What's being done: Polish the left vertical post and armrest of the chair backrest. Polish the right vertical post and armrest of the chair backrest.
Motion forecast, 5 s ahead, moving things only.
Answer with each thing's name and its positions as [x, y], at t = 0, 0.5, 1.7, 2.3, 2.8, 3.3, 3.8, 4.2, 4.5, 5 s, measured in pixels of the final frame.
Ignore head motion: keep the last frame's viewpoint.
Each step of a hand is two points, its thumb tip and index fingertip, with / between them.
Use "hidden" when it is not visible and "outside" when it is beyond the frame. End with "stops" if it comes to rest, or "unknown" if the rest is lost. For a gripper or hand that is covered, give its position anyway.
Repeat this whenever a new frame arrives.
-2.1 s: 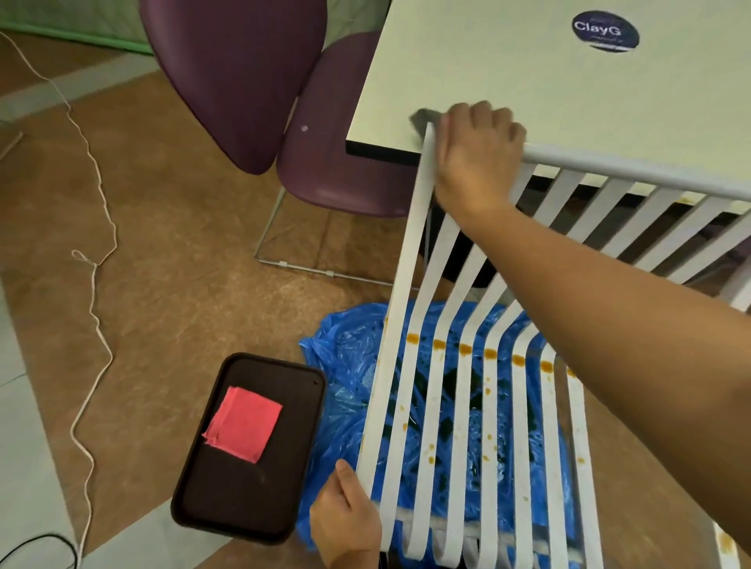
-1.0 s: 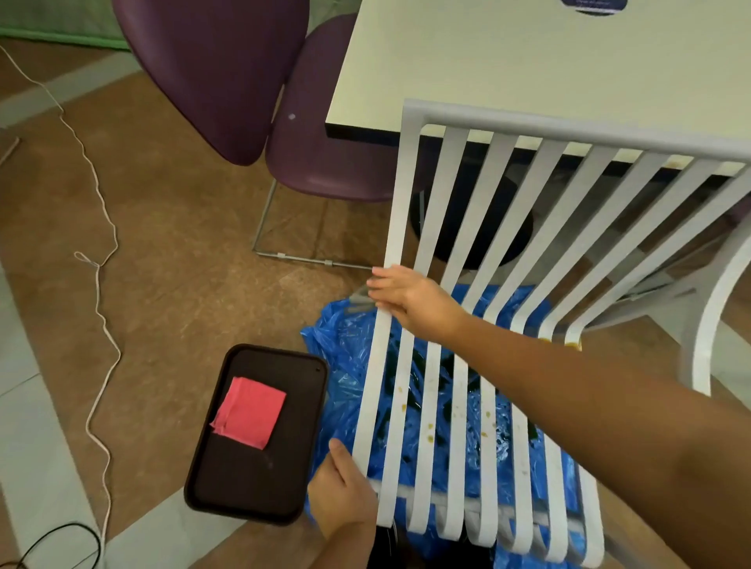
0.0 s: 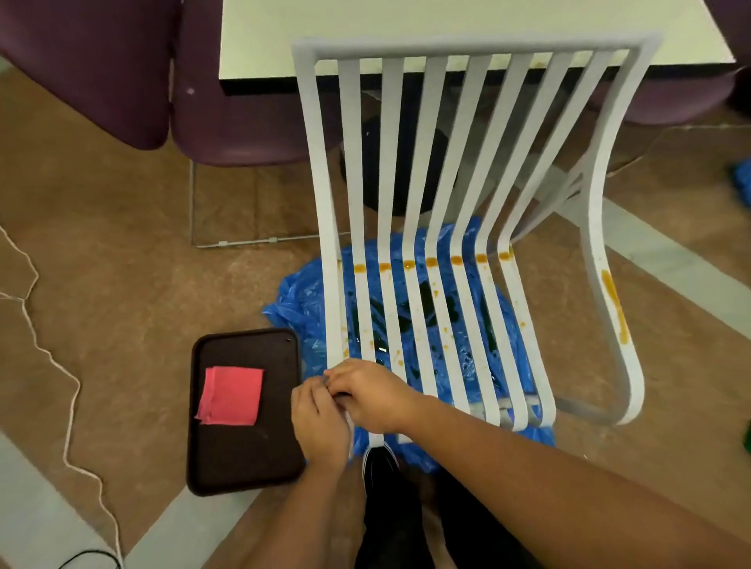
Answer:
grey polishing cloth: [337, 392] [431, 426] [606, 376] [631, 179] [652, 115] [624, 251] [619, 228] [620, 301] [610, 248] [609, 246]
left hand: [315, 385]/[331, 384] [394, 393]/[396, 389] [600, 343]/[606, 349] [634, 192]/[626, 194] [632, 122]/[637, 110] [625, 258]/[615, 247] [613, 232]/[605, 232] [603, 305]/[611, 298] [593, 248]/[595, 253] [588, 247]/[587, 249]
right hand: [336, 394]/[324, 398] [438, 408]/[415, 418] [637, 385]/[646, 355] [595, 382]/[597, 385] [597, 377]/[594, 383] [601, 375]/[595, 381] [601, 376]/[598, 384] [602, 377]/[604, 386] [600, 379]/[610, 387] [598, 389]/[609, 379]

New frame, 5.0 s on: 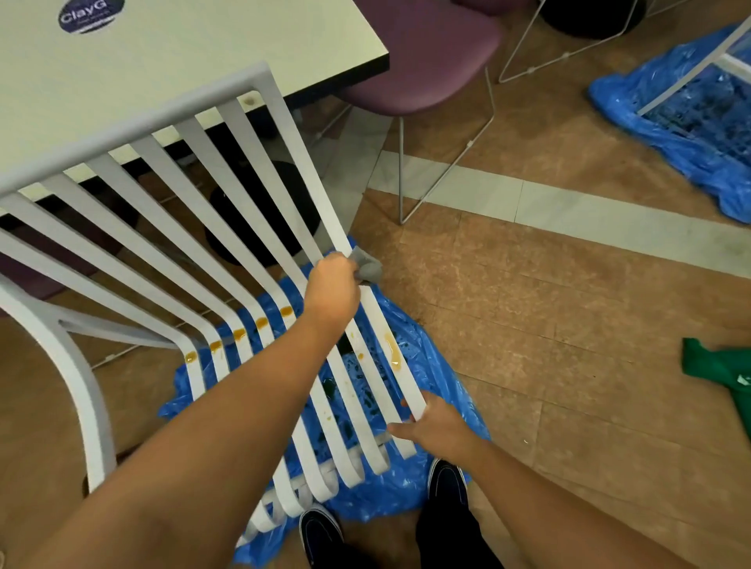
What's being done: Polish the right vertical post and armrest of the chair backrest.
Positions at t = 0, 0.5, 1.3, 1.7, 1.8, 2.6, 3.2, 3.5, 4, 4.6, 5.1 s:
grey polishing cloth: [365, 267] [376, 282] [346, 237] [349, 271] [349, 276] [348, 253] [274, 95] [288, 138] [372, 317] [400, 367] [385, 342]
left hand: [340, 279]/[348, 278] [354, 293]/[367, 287] [335, 265]/[335, 252] [351, 310]/[352, 299] [344, 327]/[341, 301] [131, 399]/[131, 379] [97, 403]/[67, 372] [95, 398]/[58, 377] stops
right hand: [384, 428]/[400, 409] [450, 332]/[443, 320] [376, 242]/[361, 230] [349, 286]/[367, 282] [350, 295]/[372, 285] [338, 270]/[360, 263] [259, 109]/[286, 107] [275, 150]/[301, 151] [365, 334]/[380, 335] [393, 400]/[403, 407] [378, 363]/[387, 365]

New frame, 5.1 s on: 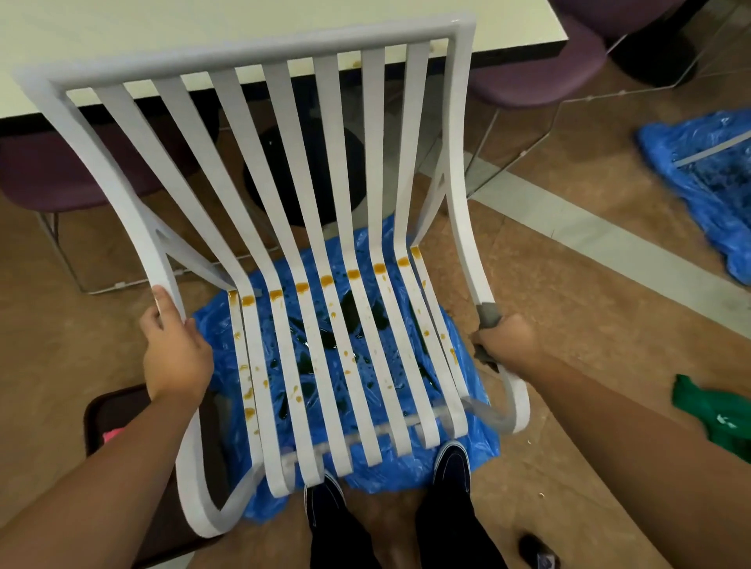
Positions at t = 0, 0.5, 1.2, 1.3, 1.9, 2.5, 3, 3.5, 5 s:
grey polishing cloth: [487, 321] [508, 373] [455, 196] [457, 211] [452, 194] [465, 260] [510, 402] [504, 441] [406, 424]
left hand: [191, 321]/[155, 287] [191, 321]/[152, 288] [193, 320]/[146, 287] [194, 320]/[146, 287] [189, 319]/[145, 287] [189, 316]/[144, 285] [188, 319]/[144, 287] [259, 389]/[264, 367] [373, 414]/[377, 407]
right hand: [478, 340]/[484, 344] [494, 384]/[499, 394] [437, 202]/[454, 202] [444, 220]/[459, 220] [432, 195]/[449, 205] [457, 271]/[465, 280] [489, 402]/[495, 412] [498, 446]/[504, 428] [424, 426]/[416, 396]

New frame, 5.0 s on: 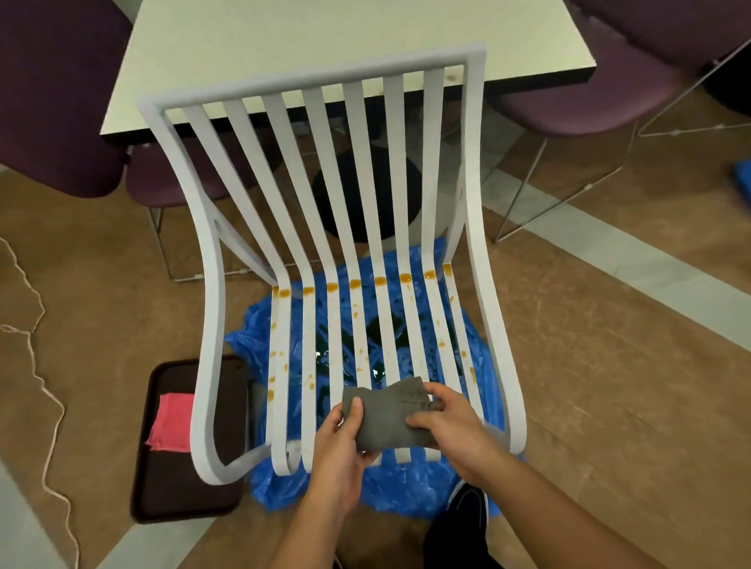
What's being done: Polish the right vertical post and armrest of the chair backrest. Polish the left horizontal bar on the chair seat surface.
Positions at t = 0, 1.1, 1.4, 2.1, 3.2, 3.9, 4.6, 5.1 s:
grey polishing cloth: [390, 417] [334, 410] [340, 407] [313, 464] [258, 464] [161, 422] [244, 393] [269, 386]
left hand: [359, 400]/[366, 396] [325, 413]/[323, 397] [328, 405]/[327, 390] [300, 464]/[314, 440] [257, 462]/[251, 435] [150, 408]/[142, 406] [251, 395]/[255, 396] [279, 398]/[285, 393]
right hand: [406, 422]/[404, 392] [339, 408]/[340, 398] [349, 405]/[350, 394] [331, 474]/[332, 456] [324, 467]/[318, 462] [318, 445]/[331, 436] [319, 435]/[343, 389] [323, 414]/[349, 382]

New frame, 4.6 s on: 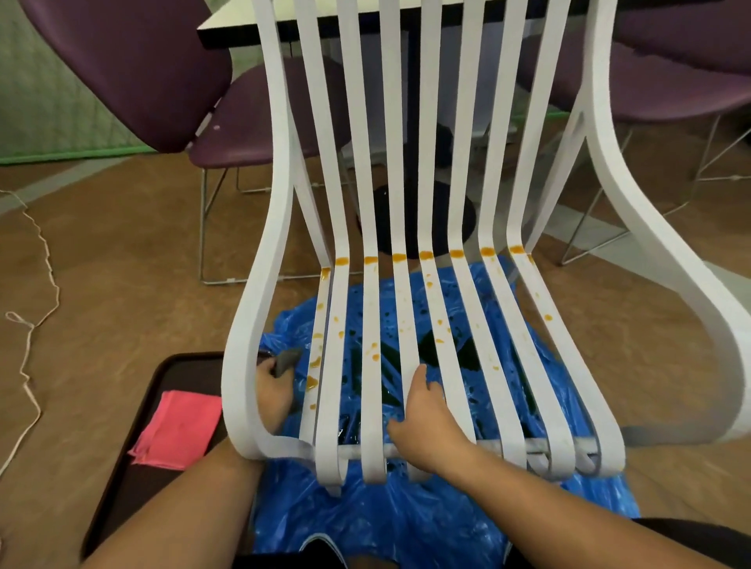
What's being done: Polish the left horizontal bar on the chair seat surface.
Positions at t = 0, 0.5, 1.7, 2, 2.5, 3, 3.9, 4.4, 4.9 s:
grey polishing cloth: [285, 360] [315, 362] [317, 346] [323, 300] [329, 277] [332, 279] [313, 379] [313, 392] [311, 412]
left hand: [293, 365]/[298, 367] [326, 379]/[333, 376] [318, 372]/[316, 364] [323, 309]/[319, 318] [332, 280]/[326, 270] [326, 286]/[331, 273] [321, 397]/[320, 369] [315, 404]/[316, 393] [312, 425]/[313, 415]
right hand: [389, 417]/[424, 358] [394, 390]/[431, 349] [402, 395]/[427, 353] [401, 393]/[429, 352] [396, 391]/[427, 348] [397, 390]/[427, 346] [403, 395]/[426, 353] stops

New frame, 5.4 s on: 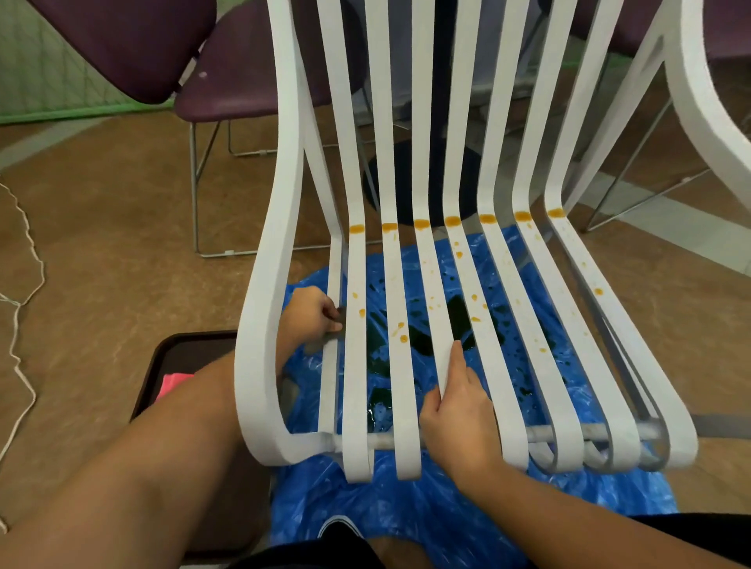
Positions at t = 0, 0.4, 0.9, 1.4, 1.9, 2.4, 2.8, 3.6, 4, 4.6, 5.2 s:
grey polishing cloth: [334, 320] [340, 261] [342, 249] [333, 328] [323, 418] [147, 331] [411, 307] [444, 317] [443, 339] [449, 349] [431, 344]
left hand: [337, 328]/[336, 320] [336, 268]/[337, 267] [330, 260]/[340, 237] [335, 341]/[345, 323] [308, 428]/[323, 422] [114, 321]/[119, 297] [375, 290]/[388, 258] [431, 298]/[423, 287] [414, 283]/[438, 298] [409, 298]/[415, 293] [370, 267]/[378, 252]
right hand: [438, 382]/[462, 334] [434, 376]/[465, 328] [433, 374]/[465, 325] [438, 383]/[460, 333] [437, 393]/[461, 337] [442, 370]/[457, 321] [449, 337]/[403, 330] [461, 285]/[443, 289] [467, 275]/[435, 288] [478, 311]/[448, 308] [477, 332]/[456, 312]

